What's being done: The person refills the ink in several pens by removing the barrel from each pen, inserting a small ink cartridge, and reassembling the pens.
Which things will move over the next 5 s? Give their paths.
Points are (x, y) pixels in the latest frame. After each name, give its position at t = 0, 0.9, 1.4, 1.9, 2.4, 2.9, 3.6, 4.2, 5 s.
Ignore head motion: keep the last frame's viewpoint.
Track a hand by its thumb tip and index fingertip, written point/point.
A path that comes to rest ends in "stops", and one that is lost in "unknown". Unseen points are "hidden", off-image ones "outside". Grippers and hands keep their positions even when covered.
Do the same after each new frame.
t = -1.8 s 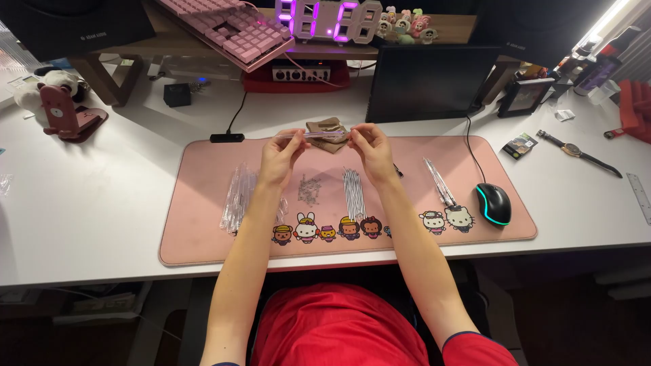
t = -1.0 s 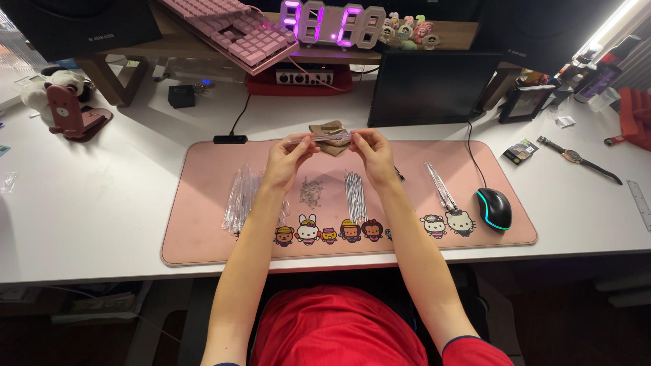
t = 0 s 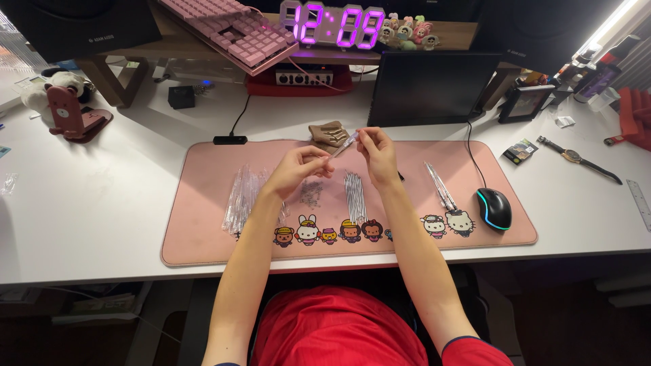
clear pen barrel: (335, 155) (335, 157) (335, 157) (329, 152) (223, 145) (206, 187) (212, 192) (314, 232) (317, 239)
thin white ink refill: hidden hidden hidden hidden hidden hidden (362, 198) (357, 159) (335, 141)
left hand: (329, 159)/(332, 156) (331, 161)/(335, 160) (331, 162)/(335, 160) (330, 158)/(333, 155) (226, 153)/(224, 150) (205, 197)/(201, 195) (211, 197)/(207, 194) (314, 231)/(313, 232) (323, 190)/(312, 184)
right hand: (361, 132)/(358, 129) (360, 133)/(357, 130) (359, 132)/(356, 129) (355, 135)/(350, 121) (370, 174)/(372, 176) (366, 187)/(371, 192) (362, 188)/(373, 191) (354, 155)/(359, 156) (339, 136)/(338, 136)

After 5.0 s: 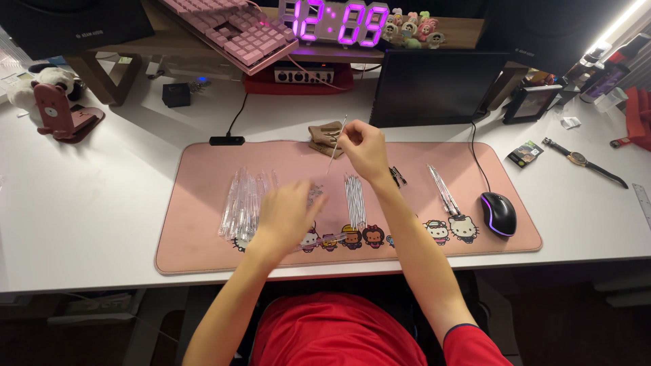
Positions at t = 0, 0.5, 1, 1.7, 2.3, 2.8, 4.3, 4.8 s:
thin white ink refill: (337, 143) (316, 131) (308, 123) (325, 132) (336, 136) (336, 137) (344, 150) (341, 145)
brown cloth: (325, 139) (325, 139) (324, 140) (326, 141) (329, 139) (330, 139) (351, 135) (348, 136)
left hand: (324, 196)/(313, 189) (315, 145)/(314, 151) (310, 138)/(313, 144) (327, 143)/(328, 145) (332, 154)/(332, 153) (330, 154)/(331, 153) (353, 172)/(351, 146) (345, 155)/(346, 136)
right hand: (340, 138)/(340, 138) (325, 121)/(324, 124) (330, 129)/(328, 126) (336, 131)/(327, 127) (337, 130)/(332, 133) (334, 130)/(330, 131) (357, 126)/(352, 130) (356, 127)/(350, 132)

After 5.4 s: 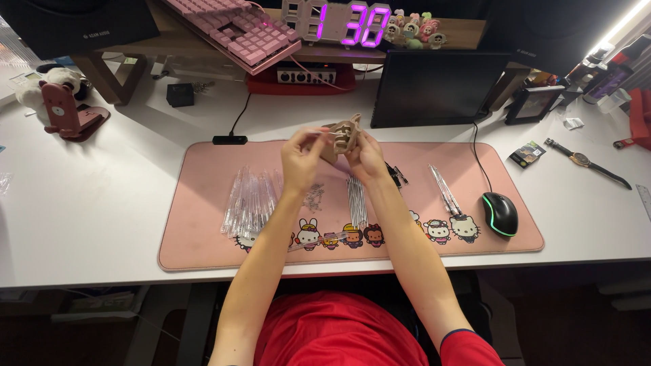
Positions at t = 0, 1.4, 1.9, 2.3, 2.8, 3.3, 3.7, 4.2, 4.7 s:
thin white ink refill: (332, 133) (334, 144) (333, 146) (339, 143) (333, 146) (339, 144) (323, 131) (336, 143) (362, 139)
brown cloth: (345, 136) (334, 137) (332, 138) (337, 135) (333, 138) (340, 136) (340, 139) (331, 142) (331, 142)
left hand: (329, 133)/(330, 129) (337, 149)/(336, 149) (337, 153)/(336, 150) (336, 151)/(337, 150) (337, 151)/(335, 152) (337, 153)/(335, 154) (323, 140)/(322, 143) (336, 150)/(334, 150) (354, 222)/(335, 210)
right hand: (357, 125)/(348, 126) (339, 128)/(332, 129) (336, 132)/(332, 135) (346, 126)/(338, 128) (337, 130)/(335, 133) (350, 125)/(345, 128) (359, 128)/(364, 121) (347, 126)/(335, 128) (370, 120)/(367, 117)

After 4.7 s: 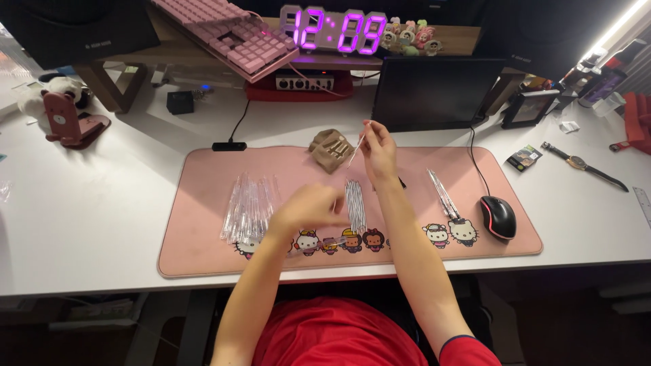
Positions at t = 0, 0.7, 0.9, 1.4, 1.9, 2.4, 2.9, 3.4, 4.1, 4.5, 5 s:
clear pen barrel: (317, 247) (317, 245) (315, 203) (313, 163) (320, 177) (320, 181) (322, 176) stops
thin white ink refill: (360, 143) (354, 146) (357, 141) (363, 138) (360, 136) (357, 138) (344, 145) (322, 165) (320, 170) stops
left hand: (352, 226)/(333, 214) (340, 232)/(330, 226) (342, 189)/(343, 189) (318, 143)/(323, 143) (327, 159)/(333, 159) (330, 162)/(336, 161) (327, 159)/(334, 159) (324, 154)/(330, 152) stops
right hand: (367, 125)/(365, 122) (366, 126)/(364, 123) (370, 125)/(368, 122) (375, 124)/(377, 119) (377, 124)/(381, 118) (374, 123)/(377, 118) (357, 128)/(361, 122) (336, 138)/(336, 134) (335, 139)/(331, 138) (334, 140)/(331, 138) (329, 142)/(325, 138)

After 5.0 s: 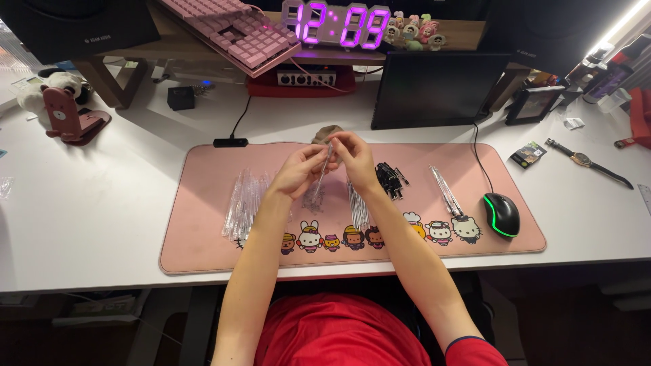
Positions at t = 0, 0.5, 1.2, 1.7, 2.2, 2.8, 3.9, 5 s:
clear pen barrel: (322, 173) (327, 173) (303, 159) (308, 154) (318, 163) (318, 170) (327, 143) (336, 137)
thin white ink refill: (322, 172) (327, 173) (303, 161) (308, 156) hidden hidden hidden hidden
left hand: (328, 152)/(332, 148) (335, 154)/(338, 150) (304, 136)/(309, 139) (309, 143)/(309, 135) (322, 150)/(321, 142) (329, 152)/(328, 149) (329, 152)/(330, 156) (332, 154)/(328, 156)
right hand: (331, 140)/(327, 136) (336, 137)/(334, 132) (336, 144)/(341, 134) (334, 157)/(333, 155) (340, 137)/(335, 135) (329, 140)/(325, 133) (329, 138)/(330, 131) (334, 135)/(331, 132)

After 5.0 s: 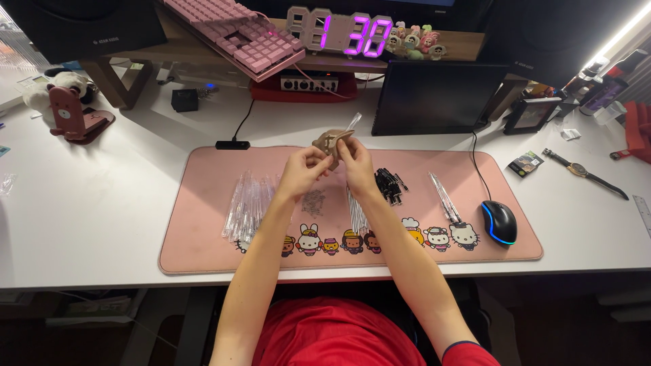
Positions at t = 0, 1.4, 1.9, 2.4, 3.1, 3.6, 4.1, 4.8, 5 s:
clear pen barrel: (339, 141) (324, 122) (344, 134) (340, 159) (326, 208) (335, 235) stops
thin white ink refill: hidden (324, 123) (344, 135) (340, 159) (338, 205) (336, 235) stops
black pen clicker part: hidden hidden hidden hidden (404, 182) (400, 162) (371, 152) (355, 162) (351, 161)
left hand: (334, 158)/(330, 160) (318, 143)/(322, 147) (337, 159)/(341, 162) (343, 163)/(347, 162) (339, 202)/(339, 201) (330, 238)/(326, 236) (328, 242)/(326, 233) (333, 247)/(329, 236) (342, 230)/(333, 217)
right hand: (337, 139)/(334, 137) (333, 140)/(337, 134) (347, 129)/(339, 129) (345, 155)/(341, 150) (408, 187)/(410, 186) (407, 169)/(408, 169) (376, 161)/(380, 159) (362, 171)/(364, 167) (358, 170)/(359, 167)

